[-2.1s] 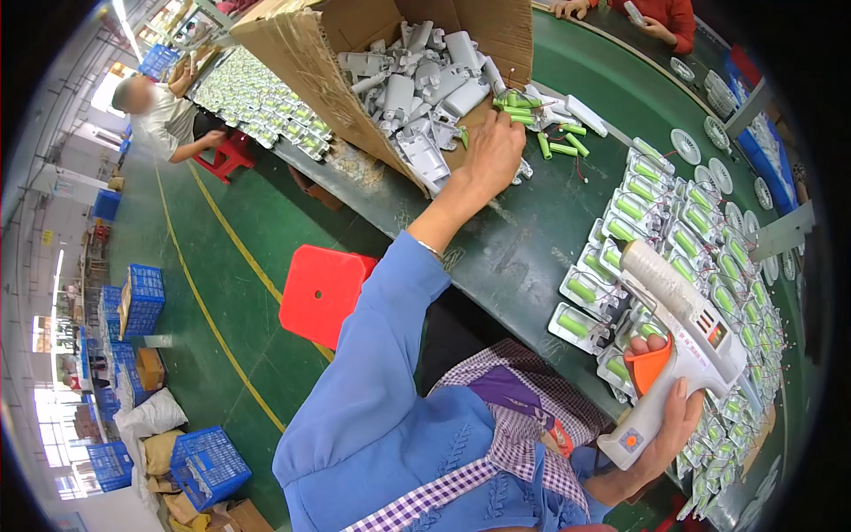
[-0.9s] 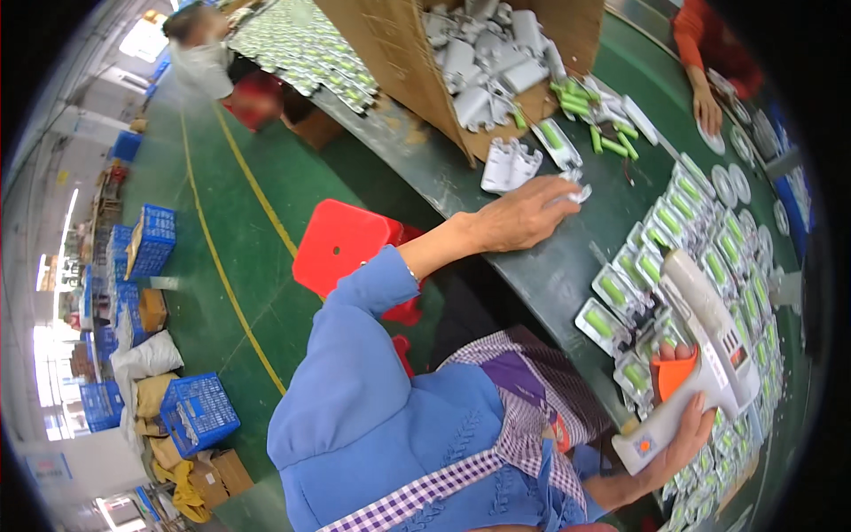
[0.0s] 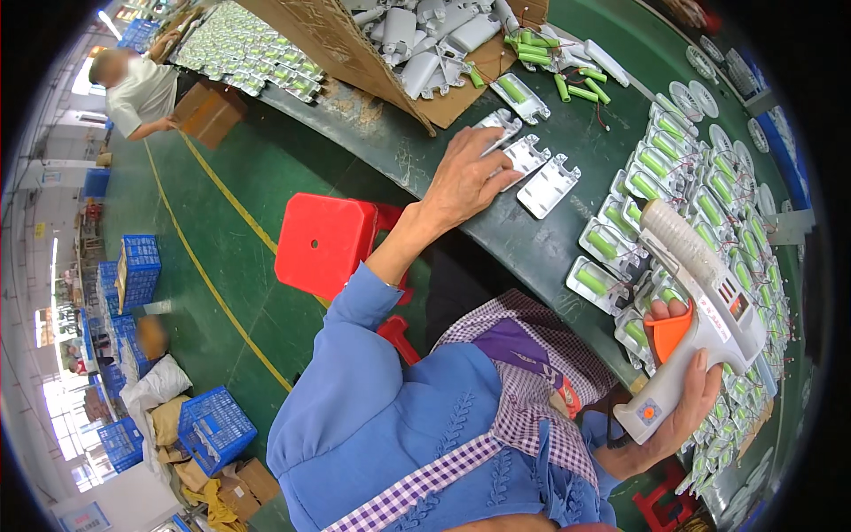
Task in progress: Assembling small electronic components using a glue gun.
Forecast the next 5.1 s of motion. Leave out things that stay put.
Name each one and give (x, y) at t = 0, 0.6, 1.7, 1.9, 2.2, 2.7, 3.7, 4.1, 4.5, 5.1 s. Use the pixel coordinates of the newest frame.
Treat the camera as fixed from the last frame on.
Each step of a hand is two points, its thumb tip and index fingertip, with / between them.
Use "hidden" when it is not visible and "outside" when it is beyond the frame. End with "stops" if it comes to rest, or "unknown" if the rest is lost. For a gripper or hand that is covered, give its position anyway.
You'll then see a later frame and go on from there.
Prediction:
white hot glue gun: (707, 301) (706, 303) (701, 272) (699, 270) (705, 279) (613, 178) (612, 162) (611, 162) (618, 169) (607, 155)
white plastic casing: (548, 186) (539, 197) (535, 204) stops
white plastic casing: (523, 158) (522, 165) (510, 170) stops
green battery with wire: (475, 76) (475, 76) hidden hidden (449, 148) (456, 165) (459, 161) (508, 123) (522, 139) (525, 143)
green battery with wire: (513, 90) (513, 90) (513, 90) (513, 90) (481, 107) (476, 115) stops
left hand: (514, 178)/(505, 164) (532, 209)/(531, 173) (501, 48)/(495, 37) (496, 33)/(494, 27) (452, 119)/(458, 108) (478, 185)/(468, 161) (455, 169)/(449, 156) (501, 129)/(495, 119) (505, 138)/(507, 128) (507, 143)/(508, 134)
right hand: (704, 347)/(700, 316) (702, 350)/(707, 314) (685, 287)/(676, 287) (697, 293)/(686, 289) (698, 327)/(701, 292) (613, 209)/(613, 185) (602, 182)/(604, 178) (598, 187)/(602, 184) (607, 197)/(610, 188) (594, 181)/(597, 177)

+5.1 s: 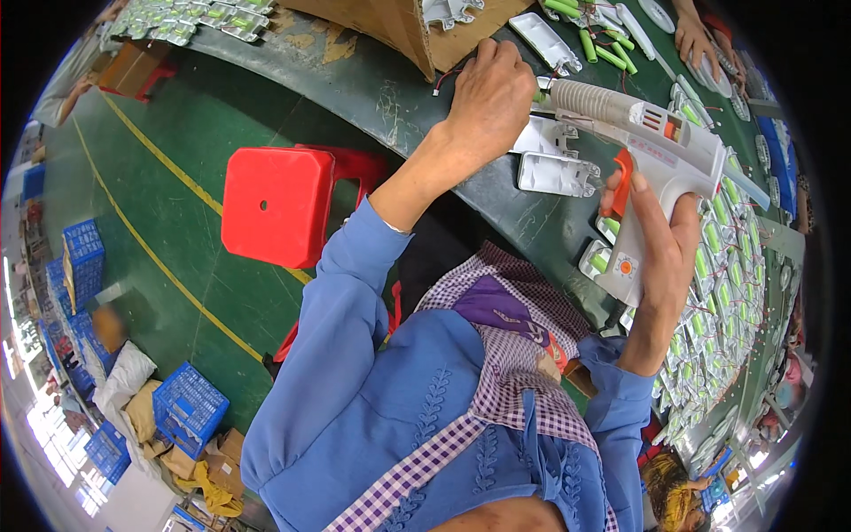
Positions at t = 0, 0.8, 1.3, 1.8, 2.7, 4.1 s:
white hot glue gun: (654, 146) (662, 172) (662, 171) (636, 185) (655, 197) (639, 190)
green battery with wire: (482, 56) (482, 56) (482, 56) (477, 82) (464, 110) (445, 121)
left hand: (514, 92)/(516, 82) (470, 99)/(459, 83) (455, 100)/(459, 64) (457, 96)/(458, 70) (452, 115)/(449, 102) (430, 126)/(426, 113)
right hand: (640, 174)/(633, 163) (661, 212)/(652, 184) (658, 209)/(648, 177) (630, 226)/(622, 195) (646, 235)/(639, 212) (624, 228)/(619, 203)

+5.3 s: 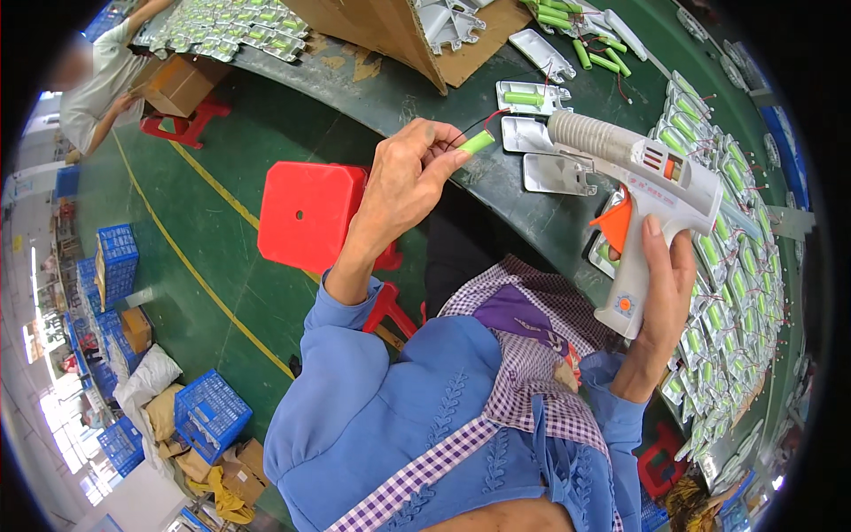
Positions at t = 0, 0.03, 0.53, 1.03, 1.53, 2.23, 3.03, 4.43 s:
white hot glue gun: (652, 177) (652, 177) (646, 183) (640, 182) (652, 200) (652, 194) (647, 185) (709, 243)
green battery with wire: (475, 144) (475, 143) (514, 117) (529, 116) (538, 132) (538, 136) (538, 135) hidden
left hand: (462, 155)/(456, 143) (462, 155)/(455, 142) (498, 126)/(493, 111) (516, 120)/(511, 103) (522, 132)/(522, 118) (525, 128)/(521, 119) (529, 130)/(517, 123) (576, 146)/(573, 125)
right hand: (648, 218)/(645, 200) (648, 218)/(646, 200) (643, 215)/(634, 195) (635, 210)/(627, 198) (649, 229)/(639, 213) (648, 224)/(639, 207) (639, 212)/(632, 201) (719, 298)/(699, 243)

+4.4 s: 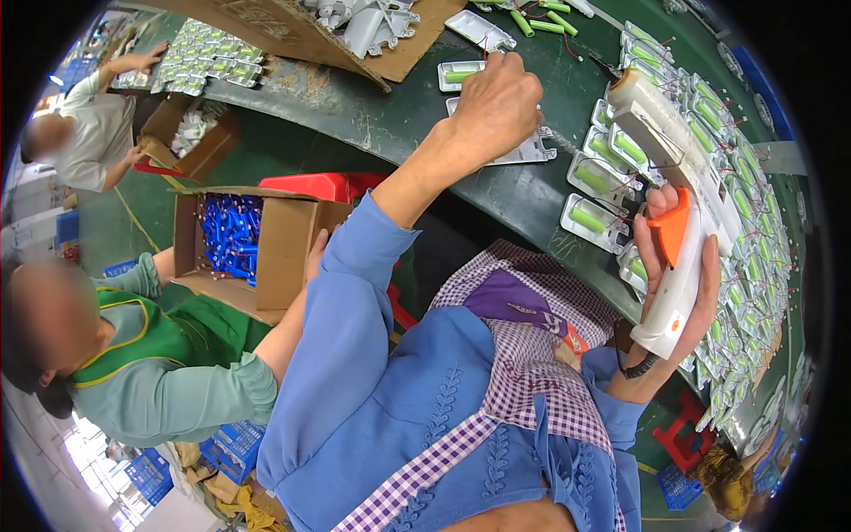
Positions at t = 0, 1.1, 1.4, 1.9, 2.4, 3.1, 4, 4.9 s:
white hot glue gun: (689, 186) (693, 187) (695, 184) (704, 184) (693, 210) (698, 232) (614, 179) (632, 184)
green battery with wire: hidden hidden hidden hidden hidden hidden (408, 121) (503, 124)
left hand: (535, 115)/(527, 95) (530, 86)/(526, 78) (517, 62)/(507, 57) (357, 46)/(376, 56) (309, 243)/(302, 212) (565, 30)/(559, 26) (411, 128)/(397, 115) (501, 129)/(495, 110)
right hand: (710, 244)/(679, 189) (717, 244)/(687, 194) (718, 245)/(689, 197) (730, 247)/(700, 199) (713, 265)/(685, 218) (698, 282)/(686, 242) (612, 219)/(605, 190) (625, 218)/(620, 201)

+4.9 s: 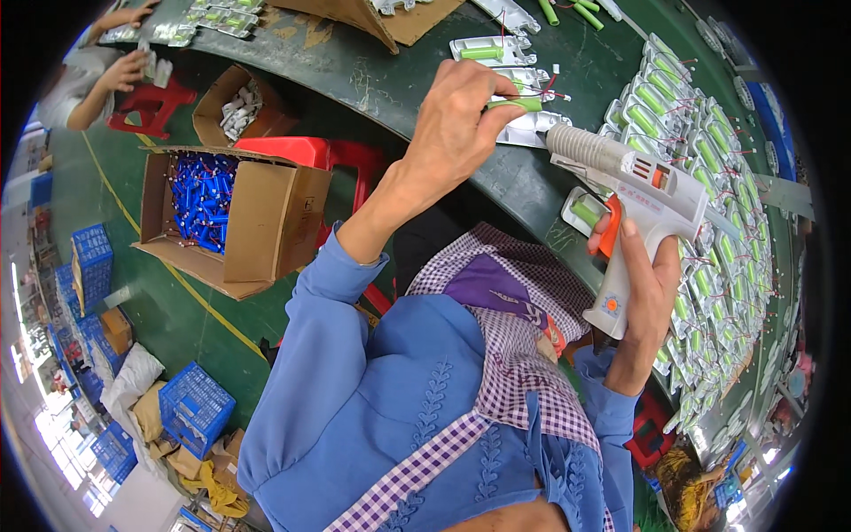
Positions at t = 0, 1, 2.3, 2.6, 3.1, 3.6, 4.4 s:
white hot glue gun: (641, 189) (643, 179) (676, 229) (676, 237) (717, 278) (758, 391) (737, 392)
white plastic casing: (531, 129) (531, 129) (531, 129) (529, 128) (522, 125) (708, 150) hidden
white plastic casing: (519, 84) (519, 84) (519, 84) (519, 84) (510, 85) (710, 115) hidden
green battery with wire: (512, 85) (512, 85) (512, 85) (512, 85) (504, 87) (711, 111) hidden
green battery with wire: (516, 105) (529, 126) (530, 126) (499, 127) (489, 122) (670, 116) hidden
left hand: (513, 110)/(510, 90) (525, 129)/(518, 111) (521, 117)/(512, 111) (492, 112)/(485, 106) (473, 107)/(475, 105) (673, 96)/(668, 85) (740, 174)/(741, 174)
right hand: (631, 221)/(624, 202) (635, 212)/(626, 197) (668, 273)/(665, 233) (667, 289)/(664, 241) (704, 332)/(702, 279) (730, 434)/(744, 384) (712, 431)/(722, 390)

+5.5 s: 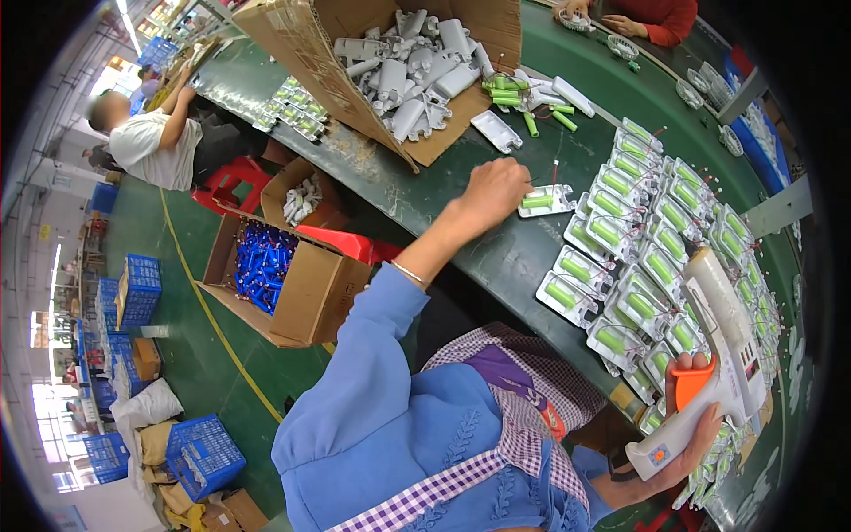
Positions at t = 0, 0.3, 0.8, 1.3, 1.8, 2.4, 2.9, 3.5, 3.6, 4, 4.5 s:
white hot glue gun: (729, 352) (729, 339) (710, 305) (685, 290) (681, 285) (665, 261) (649, 266) (599, 254) (598, 257) (618, 277) (609, 279)
white plastic casing: (496, 132) (500, 133) (530, 235) (545, 238) (526, 228) stops
green battery with wire: hidden hidden hidden hidden hidden hidden (468, 165) (465, 167) (467, 171) (510, 181) (531, 216)
left hand: (524, 189)/(519, 187) (482, 135)/(492, 129) (504, 253)/(515, 245) (531, 240)/(534, 230) (507, 98)/(502, 85) (507, 126)/(505, 108) (470, 172)/(464, 163) (462, 176)/(456, 165) (461, 178)/(456, 169) (505, 186)/(501, 176) (523, 214)/(525, 201)
right hand: (719, 406)/(717, 361) (717, 400)/(712, 356) (710, 368)/(701, 326) (679, 341)/(675, 308) (672, 328)/(673, 301) (672, 317)/(661, 291) (640, 302)/(643, 276) (587, 282)/(593, 268) (584, 286)/(589, 273) (608, 305)/(611, 289) (596, 305)/(598, 294)

